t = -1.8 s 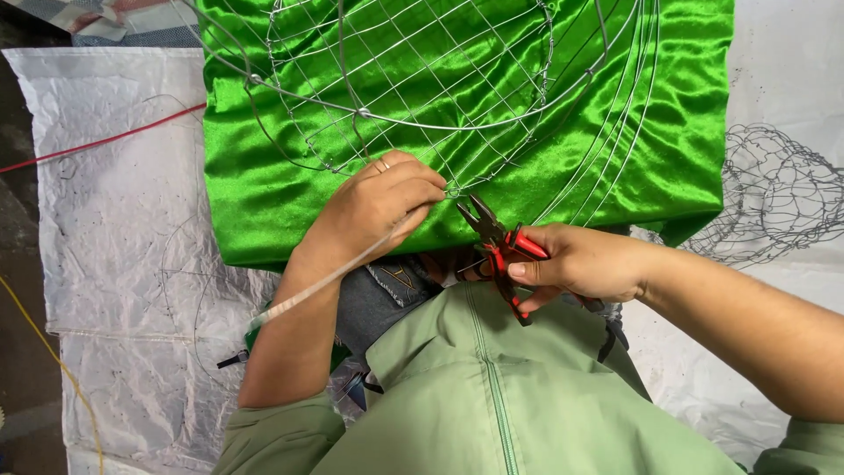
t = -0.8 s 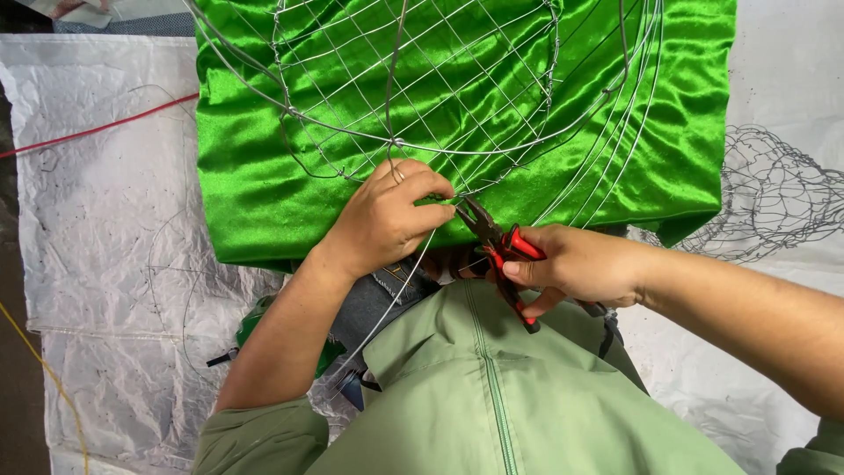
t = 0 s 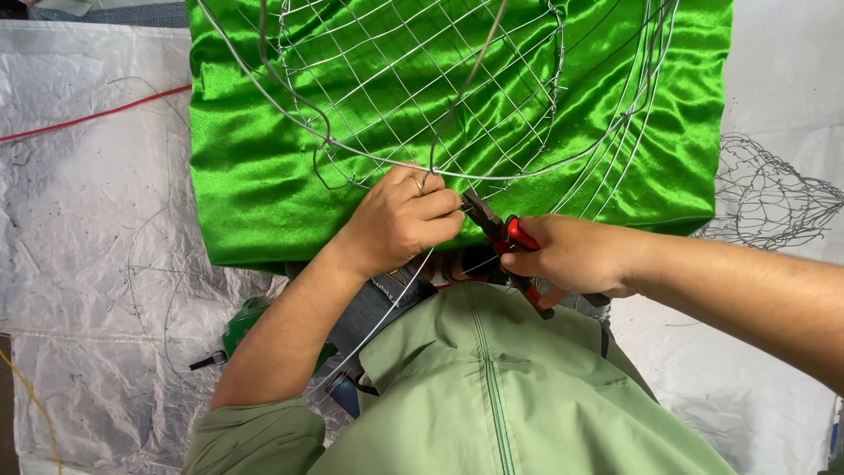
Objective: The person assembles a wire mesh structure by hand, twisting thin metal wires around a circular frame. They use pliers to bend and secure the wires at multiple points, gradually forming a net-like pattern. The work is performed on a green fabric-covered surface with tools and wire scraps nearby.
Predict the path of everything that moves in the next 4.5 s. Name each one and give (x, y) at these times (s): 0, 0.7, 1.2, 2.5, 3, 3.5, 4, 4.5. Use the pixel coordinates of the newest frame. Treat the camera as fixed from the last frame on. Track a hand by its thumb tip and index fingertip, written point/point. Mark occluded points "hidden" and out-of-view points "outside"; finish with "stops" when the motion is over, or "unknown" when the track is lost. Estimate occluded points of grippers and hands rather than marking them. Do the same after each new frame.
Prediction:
red-handled pliers: (508, 240) (507, 241) (499, 238) (511, 230) (533, 242) (506, 231) stops
long silver wire strand: (386, 314) (408, 313) (376, 320) (328, 280) (307, 267) (324, 319) (303, 334) (310, 331)
left hand: (470, 214)/(455, 219) (463, 211)/(451, 218) (445, 224)/(440, 213) (458, 211)/(458, 210) (446, 216)/(455, 206) stops
right hand: (504, 260)/(516, 267) (507, 255)/(515, 270) (491, 255)/(504, 264) (515, 249)/(527, 258) (535, 262)/(552, 271) (502, 253)/(522, 261) (503, 251)/(523, 253) (503, 249)/(522, 254)

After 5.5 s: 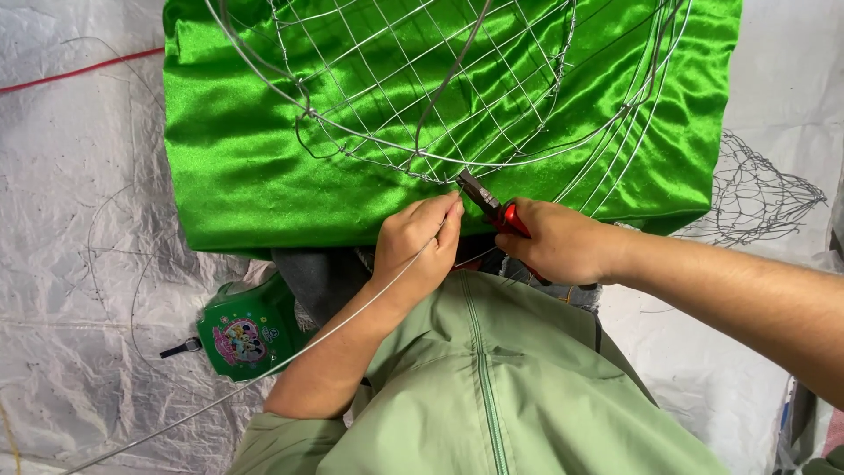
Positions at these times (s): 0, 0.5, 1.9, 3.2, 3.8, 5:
red-handled pliers: (504, 216) (501, 212) (498, 233) (483, 234) stops
round wire mesh frame: (423, 63) (442, 63) (443, 69) (441, 72) (439, 73) (443, 85)
long silver wire strand: (303, 351) (338, 338) (302, 254) (266, 284) (277, 323) (290, 332)
left hand: (457, 203)/(459, 196) (458, 206)/(460, 201) (434, 195)/(446, 203) (425, 196)/(436, 199) (427, 204)/(437, 200) (429, 211)/(439, 210)
right hand: (502, 242)/(519, 245) (501, 234)/(516, 238) (490, 253)/(508, 266) (468, 255)/(473, 259) (473, 260)/(476, 262) (481, 262)/(478, 262)

